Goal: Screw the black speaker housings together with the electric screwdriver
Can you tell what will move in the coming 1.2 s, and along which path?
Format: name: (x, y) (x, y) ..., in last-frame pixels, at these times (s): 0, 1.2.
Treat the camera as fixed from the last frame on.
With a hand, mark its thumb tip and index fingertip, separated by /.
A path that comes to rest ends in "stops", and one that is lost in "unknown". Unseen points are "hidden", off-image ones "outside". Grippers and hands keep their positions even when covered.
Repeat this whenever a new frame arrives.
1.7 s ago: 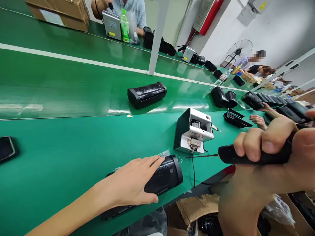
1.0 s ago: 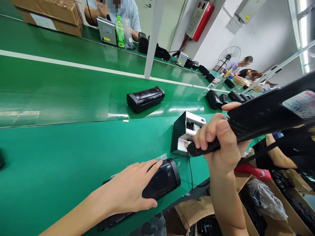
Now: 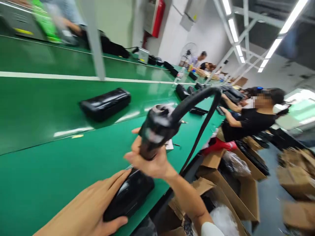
black electric screwdriver: (155, 134) (118, 159)
black speaker housing: (125, 197) (93, 232)
left hand: (118, 221)/(129, 176) outside/(83, 215)
right hand: (118, 160)/(136, 156) (104, 153)/(111, 144)

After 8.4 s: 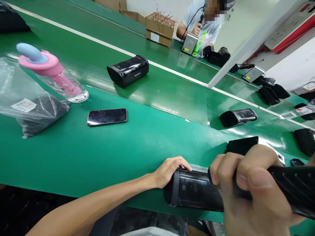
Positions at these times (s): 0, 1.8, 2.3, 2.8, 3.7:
black electric screwdriver: (288, 188) hidden hidden outside outside
black speaker housing: (199, 190) hidden (190, 188) (197, 181) (187, 173)

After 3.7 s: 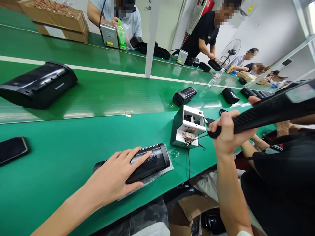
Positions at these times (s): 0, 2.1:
black electric screwdriver: (256, 116) (277, 140)
right hand: (225, 113)/(239, 113) (243, 127)/(235, 139)

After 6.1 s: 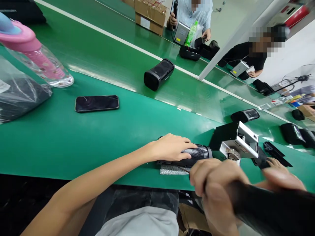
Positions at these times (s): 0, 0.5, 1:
left hand: (190, 155)/(198, 148) (191, 157)/(196, 150) (188, 153)/(190, 146)

